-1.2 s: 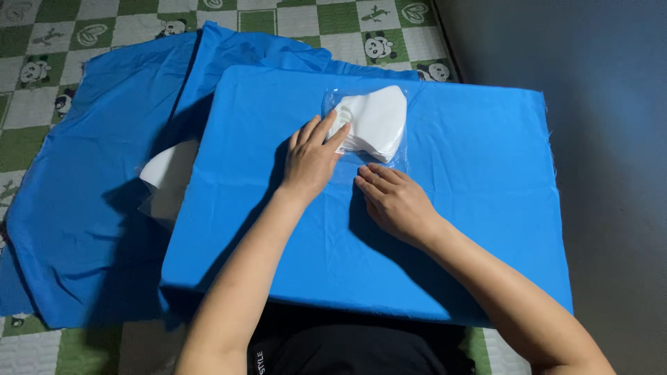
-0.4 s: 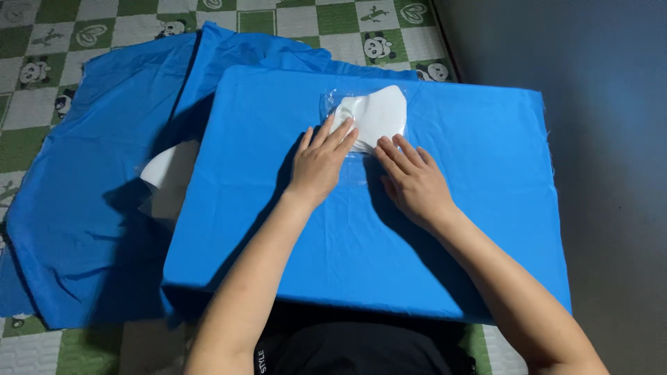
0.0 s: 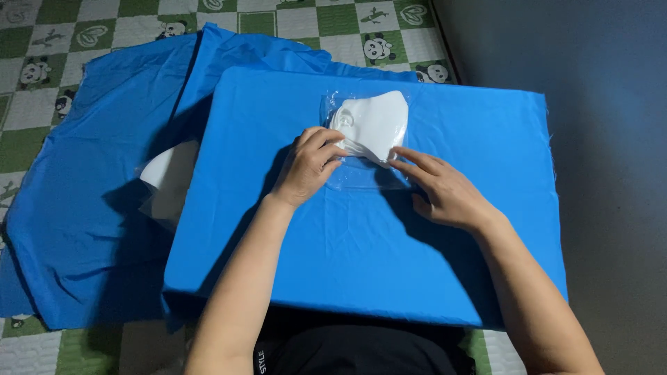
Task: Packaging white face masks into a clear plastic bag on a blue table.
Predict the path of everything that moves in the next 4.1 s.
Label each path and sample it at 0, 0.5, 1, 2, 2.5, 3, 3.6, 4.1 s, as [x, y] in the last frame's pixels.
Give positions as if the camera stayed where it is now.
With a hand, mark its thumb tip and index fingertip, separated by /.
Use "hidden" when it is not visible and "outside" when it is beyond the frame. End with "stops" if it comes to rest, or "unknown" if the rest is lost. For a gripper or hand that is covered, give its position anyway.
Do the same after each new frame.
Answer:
clear plastic bag of white face masks: [369, 128] [368, 129] [366, 130] [161, 166] [146, 171] stops
left hand: [341, 162]/[346, 153] [353, 172]/[341, 156] [344, 150]/[320, 117] [148, 169]/[159, 170] [132, 236]/[120, 243] [148, 353]/outside outside/[146, 368] [43, 340]/[61, 326]
right hand: [414, 197]/[389, 160] [408, 157]/[408, 157] [404, 157]/[410, 151] [410, 163]/[402, 153] [400, 165]/[391, 156] [401, 165]/[393, 154] [412, 163]/[402, 155] [412, 165]/[403, 157]

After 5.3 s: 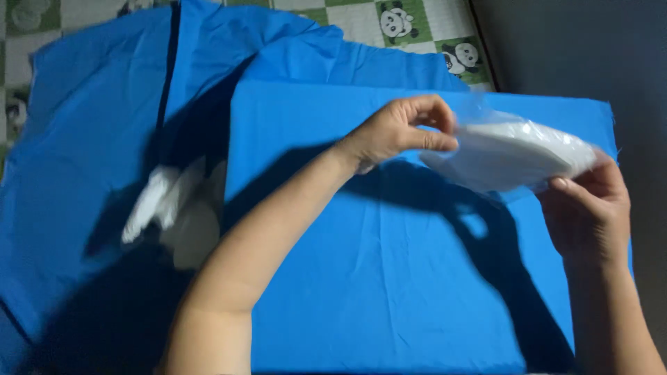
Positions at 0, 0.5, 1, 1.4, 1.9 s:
loose clear plastic bag with white face masks: [509, 153] [491, 223] [466, 184] [465, 176] [441, 190]
left hand: [452, 144]/[444, 133] [478, 169]/[467, 143] [463, 133]/[461, 127] [474, 98]/[486, 86] [415, 44]/[416, 26]
right hand: [555, 183]/[577, 154] [567, 206]/[556, 189] [486, 186]/[498, 151] [475, 201]/[481, 158] [470, 210]/[476, 164]

